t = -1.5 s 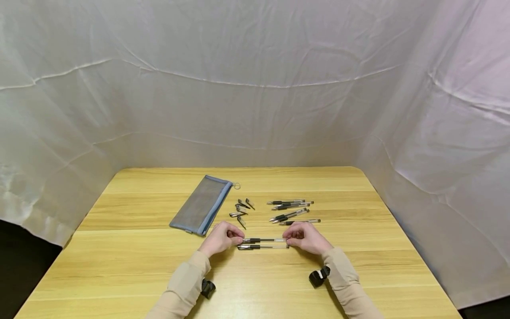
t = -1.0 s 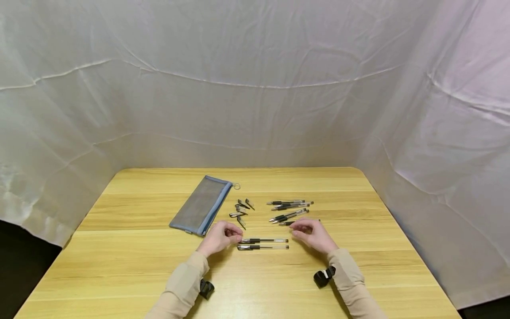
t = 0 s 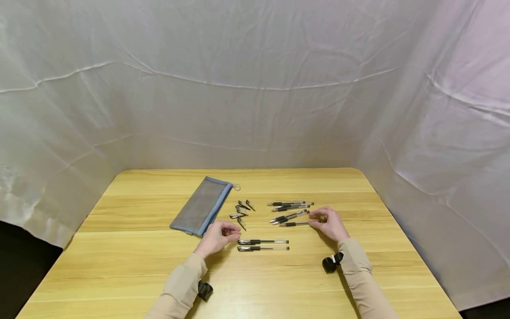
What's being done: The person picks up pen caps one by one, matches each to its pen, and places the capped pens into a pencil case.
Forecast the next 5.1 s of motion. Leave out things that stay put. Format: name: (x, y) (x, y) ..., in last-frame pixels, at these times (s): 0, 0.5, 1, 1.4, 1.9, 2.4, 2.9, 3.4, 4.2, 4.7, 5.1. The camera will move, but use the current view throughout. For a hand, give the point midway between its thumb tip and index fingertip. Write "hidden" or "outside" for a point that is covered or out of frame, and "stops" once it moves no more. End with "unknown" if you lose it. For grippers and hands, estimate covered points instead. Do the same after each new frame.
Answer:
left hand: (241, 234) (241, 234) (241, 234) (241, 234) (241, 234) (240, 232) (240, 226) stops
right hand: (312, 220) (311, 222) (309, 224) (309, 225) (308, 226) (306, 226) (303, 227) stops

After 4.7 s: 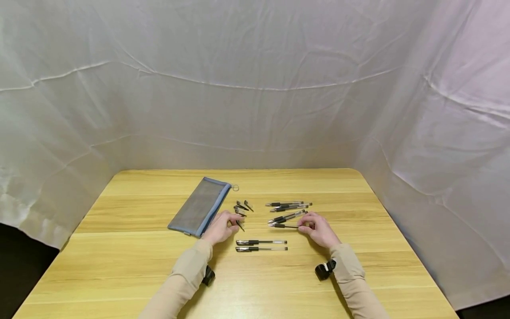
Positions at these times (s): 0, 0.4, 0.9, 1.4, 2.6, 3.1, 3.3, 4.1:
clear pen with black grip: (290, 227) (290, 228) (289, 227) (287, 226) (271, 226) stops
right hand: (299, 228) (299, 228) (299, 228) (297, 227) (282, 228) stops

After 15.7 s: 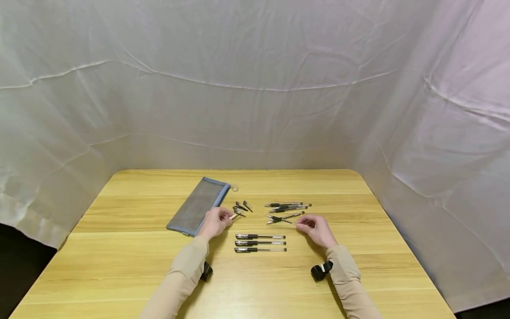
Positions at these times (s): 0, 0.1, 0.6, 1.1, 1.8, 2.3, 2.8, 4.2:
clear pen with black grip: (286, 222) (286, 222) (285, 221) (282, 219) (273, 222) stops
clear pen cap with black clip: (234, 216) (234, 216) (235, 218) (236, 221) (242, 223) (243, 223) stops
left hand: (234, 219) (234, 218) (234, 219) (236, 220) (242, 222) (243, 223) stops
right hand: (298, 225) (298, 225) (298, 225) (296, 223) (287, 224) stops

